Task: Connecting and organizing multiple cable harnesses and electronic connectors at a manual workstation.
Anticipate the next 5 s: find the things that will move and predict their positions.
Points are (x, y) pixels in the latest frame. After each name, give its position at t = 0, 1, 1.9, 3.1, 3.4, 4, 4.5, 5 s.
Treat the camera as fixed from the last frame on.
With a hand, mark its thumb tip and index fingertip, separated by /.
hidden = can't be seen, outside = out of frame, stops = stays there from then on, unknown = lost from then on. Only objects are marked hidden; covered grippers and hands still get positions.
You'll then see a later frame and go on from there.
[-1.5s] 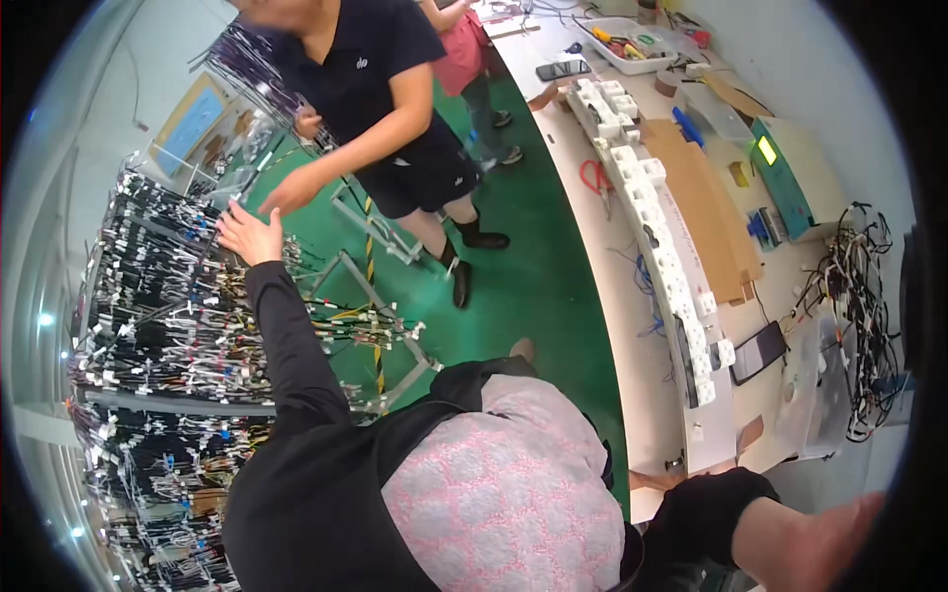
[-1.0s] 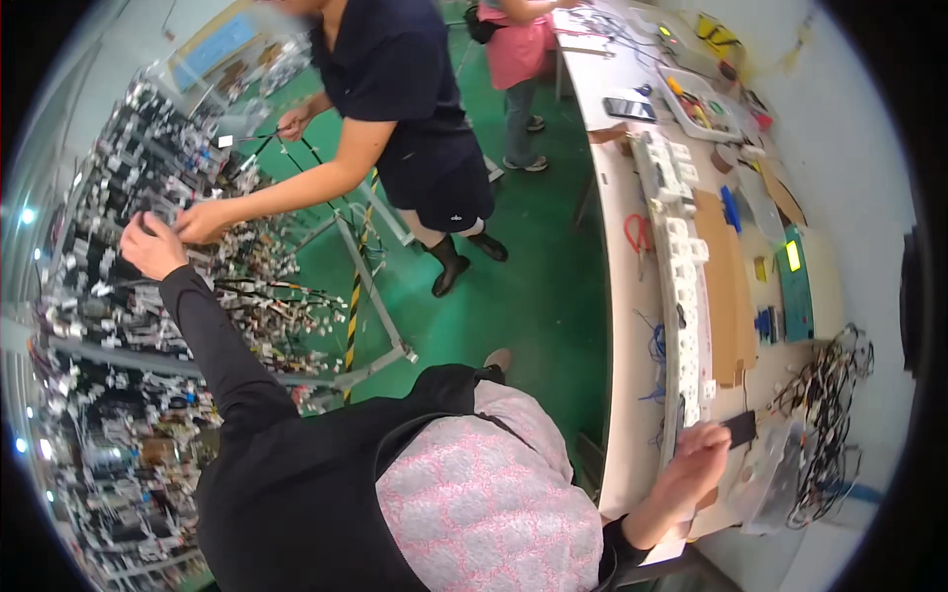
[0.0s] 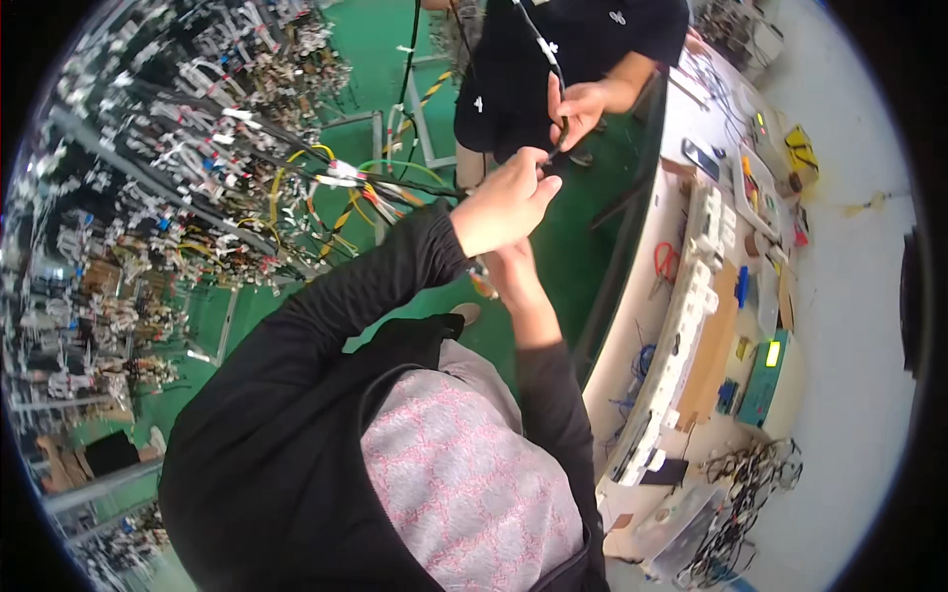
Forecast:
black branched wiring harness with white connectors: (444, 192) (401, 252) (656, 177) (763, 455) (751, 403) (693, 309) (745, 285) (751, 302)
left hand: (545, 182)/(537, 158) (339, 106)/(325, 100) (472, 83)/(466, 75) (588, 325)/(593, 327) (602, 316)/(601, 316) (584, 261)/(574, 264) (668, 300)/(654, 305) (679, 373)/(667, 352)
right hand: (494, 224)/(490, 192) (473, 146)/(454, 195) (654, 200)/(692, 189) (800, 300)/(811, 287) (764, 292)/(766, 274) (682, 281)/(696, 267) (694, 301)/(706, 300) (739, 408)/(724, 399)

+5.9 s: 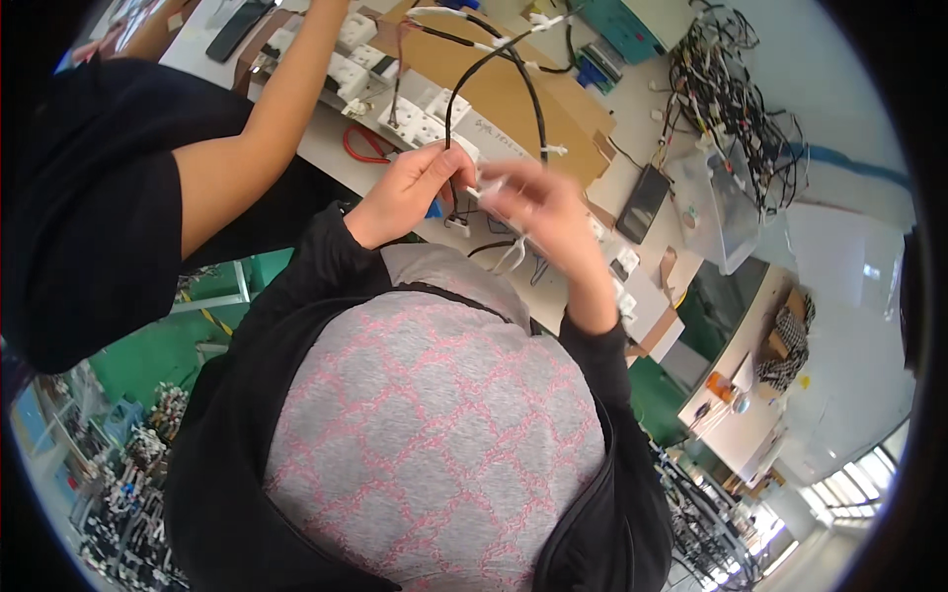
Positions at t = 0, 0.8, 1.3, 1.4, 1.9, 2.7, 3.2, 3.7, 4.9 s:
black branched wiring harness with white connectors: (511, 52) (506, 57) (506, 62) (505, 62) (507, 72) (502, 79) (497, 88) (611, 166) (597, 112)
left hand: (454, 151)/(466, 183) (430, 118)/(433, 109) (431, 114)/(433, 105) (435, 113)/(440, 106) (432, 110)/(441, 102) (446, 108)/(433, 111) (445, 113)/(417, 107) (417, 112)/(401, 111) (445, 247)/(450, 242)
right hand: (490, 202)/(484, 176) (420, 216)/(417, 208) (421, 176)/(448, 182) (413, 162)/(436, 164) (409, 151)/(417, 145) (433, 208)/(447, 203) (516, 273)/(525, 268) (607, 220)/(579, 233) (495, 189)/(498, 171)

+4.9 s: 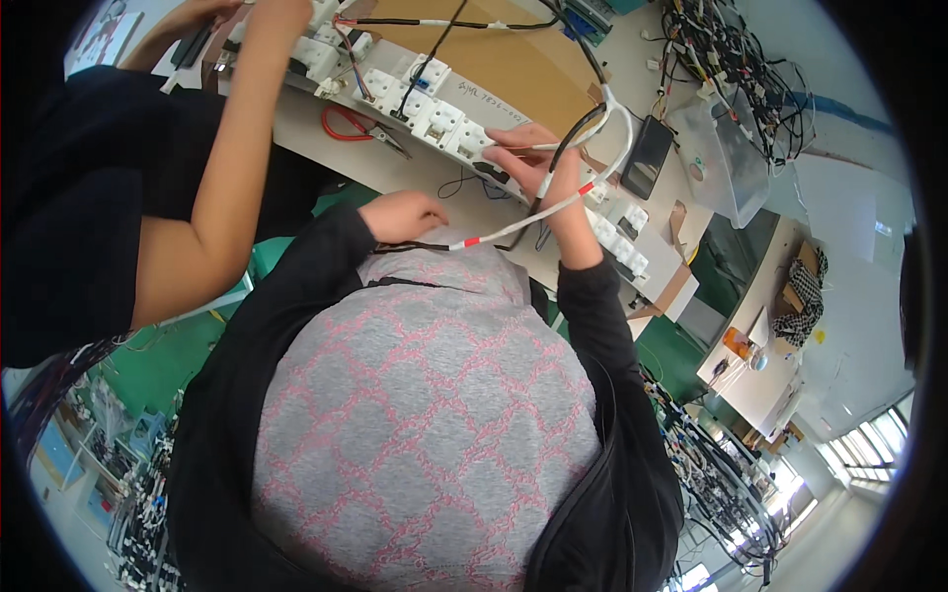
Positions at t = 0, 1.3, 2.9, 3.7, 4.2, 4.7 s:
black branched wiring harness with white connectors: (592, 67) (534, 78) (519, 74) (513, 55) (508, 58) (502, 57)
left hand: (441, 220)/(446, 215) (349, 223)/(357, 220) (416, 149)/(425, 150) (421, 146)/(430, 149) (421, 148)/(425, 148) (416, 146)/(416, 149)
right hand: (488, 155)/(489, 136) (492, 168)/(487, 146) (449, 160)/(484, 126) (432, 148)/(458, 124) (433, 149)/(451, 122) (432, 148)/(447, 121)

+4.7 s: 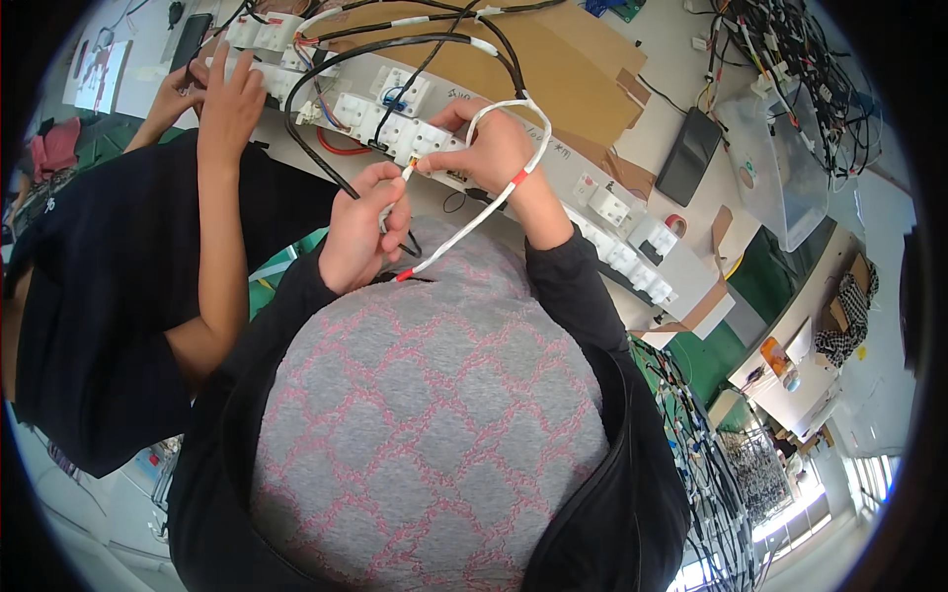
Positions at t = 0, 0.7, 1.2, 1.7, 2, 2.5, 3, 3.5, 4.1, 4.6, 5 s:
black branched wiring harness with white connectors: (496, 52) (511, 101) (521, 122) (533, 124) (537, 129) (537, 131) (537, 117) (539, 112) (544, 112) (544, 111) (541, 126)
left hand: (398, 177)/(402, 175) (399, 247)/(424, 225) (412, 271)/(423, 290) (457, 277)/(454, 270) (467, 250)/(460, 243) (479, 230)/(477, 215) (506, 215)/(509, 211) (517, 222)/(525, 222) (508, 218)/(510, 210) (498, 214)/(506, 197) (505, 210)/(509, 199)
right hand: (425, 166)/(443, 130) (475, 223)/(494, 185) (584, 159)/(555, 161) (460, 302)/(470, 281) (462, 304)/(460, 288) (449, 333)/(455, 326) (548, 253)/(540, 255) (559, 255)/(557, 252) (564, 241)/(565, 222) (563, 230)/(564, 214) (560, 218)/(573, 200)

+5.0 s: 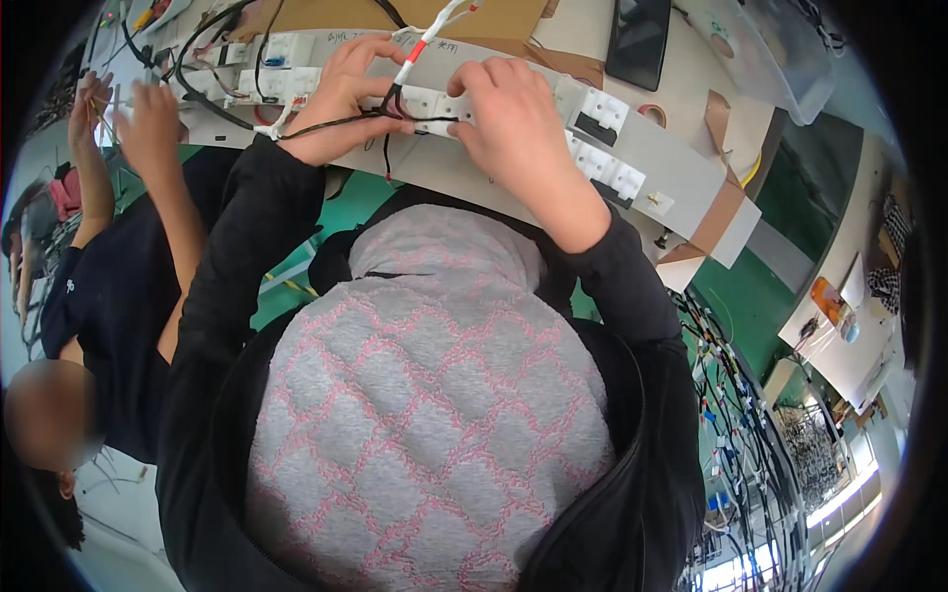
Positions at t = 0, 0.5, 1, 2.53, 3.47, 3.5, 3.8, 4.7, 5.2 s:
black branched wiring harness with white connectors: (400, 27) (387, 82) (405, 64) (376, 41) (385, 19) (385, 19) (385, 17) (369, 19) (333, 24)
left hand: (402, 124)/(400, 111) (408, 116)/(400, 102) (404, 127)/(417, 47) (524, 162)/(525, 146) (510, 67)/(510, 58) (510, 67)/(510, 59) (514, 68)/(521, 59) (503, 83)/(521, 69) (494, 116)/(494, 73)
right hand: (466, 116)/(462, 86) (460, 97)/(461, 86) (469, 98)/(470, 59) (561, 103)/(526, 95) (546, 96)/(555, 84) (543, 97)/(552, 85) (540, 101)/(549, 91) (523, 87)/(530, 81) (523, 78)/(532, 73)

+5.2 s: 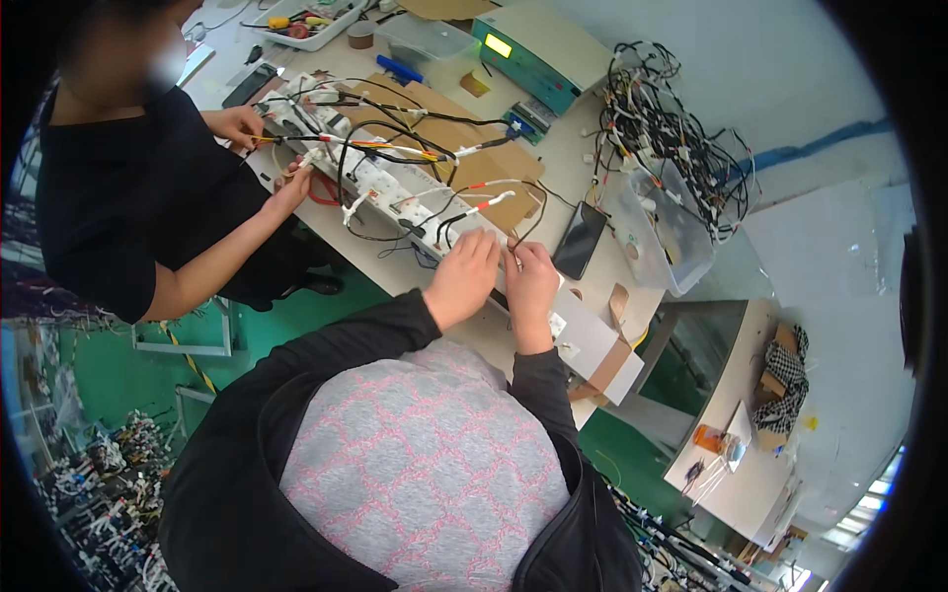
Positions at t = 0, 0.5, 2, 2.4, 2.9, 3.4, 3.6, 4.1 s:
left hand: (482, 268)/(495, 241) (334, 203)/(338, 205) (308, 153)/(325, 167) (310, 153)/(330, 168) (309, 153)/(329, 168) (312, 152)/(331, 169) (291, 162)/(304, 174) (311, 151)/(328, 165)

